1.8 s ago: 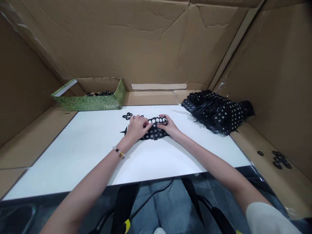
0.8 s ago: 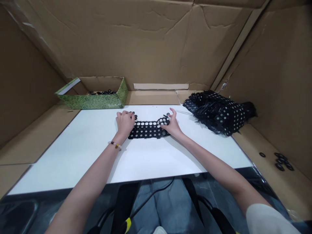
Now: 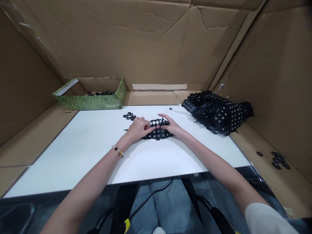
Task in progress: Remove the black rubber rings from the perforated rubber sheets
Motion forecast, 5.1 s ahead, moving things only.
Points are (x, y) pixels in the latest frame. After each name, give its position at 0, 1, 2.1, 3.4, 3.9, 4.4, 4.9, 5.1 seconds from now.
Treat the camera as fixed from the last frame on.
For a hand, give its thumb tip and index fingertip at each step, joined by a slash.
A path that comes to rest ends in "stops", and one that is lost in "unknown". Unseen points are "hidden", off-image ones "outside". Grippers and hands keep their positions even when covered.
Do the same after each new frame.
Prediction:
black perforated rubber sheet: (155, 131) (150, 131) (156, 131) (155, 131) (158, 133) (158, 132) (160, 143) (160, 142)
left hand: (155, 128)/(147, 131) (130, 114)/(131, 116) (145, 123)/(142, 126) (137, 118)/(136, 122) (155, 128)/(149, 130) (134, 114)/(136, 116) (153, 128)/(155, 125) (156, 132)/(157, 131)
right hand: (162, 127)/(158, 115) (157, 129)/(157, 128) (155, 128)/(157, 128) (159, 129)/(157, 127) (160, 130)/(155, 127) (162, 130)/(157, 127) (164, 139)/(154, 141) (164, 140)/(153, 142)

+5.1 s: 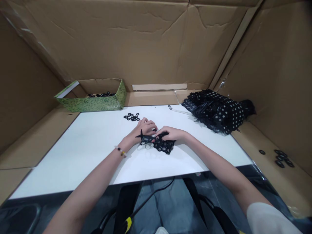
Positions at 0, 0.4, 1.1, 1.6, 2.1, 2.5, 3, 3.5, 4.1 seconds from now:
black perforated rubber sheet: (161, 142) (161, 138) (159, 131) (162, 133) (161, 133) (162, 134) (161, 131) stops
left hand: (156, 132)/(157, 131) (135, 113)/(136, 108) (155, 124)/(153, 122) (158, 128)/(157, 125) (135, 117)/(136, 115) (157, 127)/(155, 127) (138, 117)/(140, 114) (155, 127)/(155, 127) (152, 126)/(151, 122)
right hand: (164, 140)/(154, 142) (163, 135)/(154, 135) (160, 123)/(157, 121) (157, 126)/(157, 127) (158, 126)/(157, 126) (158, 127)/(156, 124) (159, 126)/(156, 124) (159, 127)/(156, 124) (158, 125)/(159, 125)

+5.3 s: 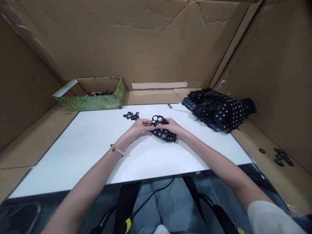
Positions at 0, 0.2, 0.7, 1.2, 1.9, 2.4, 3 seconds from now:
left hand: (156, 128)/(152, 125) (155, 129)/(152, 128) (155, 128)/(153, 129) (155, 124)/(154, 123) (152, 126)/(156, 126) (157, 126)/(154, 125) (151, 123)/(150, 124)

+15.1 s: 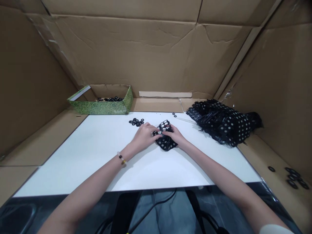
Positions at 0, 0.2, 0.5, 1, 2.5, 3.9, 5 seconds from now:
left hand: (160, 134)/(159, 132) (163, 140)/(162, 135) (160, 133)/(160, 132) (137, 117)/(140, 119) (151, 123)/(154, 129) (160, 133)/(159, 132) (150, 123)/(153, 125)
right hand: (163, 132)/(164, 127) (162, 131)/(164, 127) (161, 134)/(164, 127) (162, 135)/(164, 127) (162, 134)/(162, 124) (162, 132)/(163, 122) (161, 133)/(164, 120)

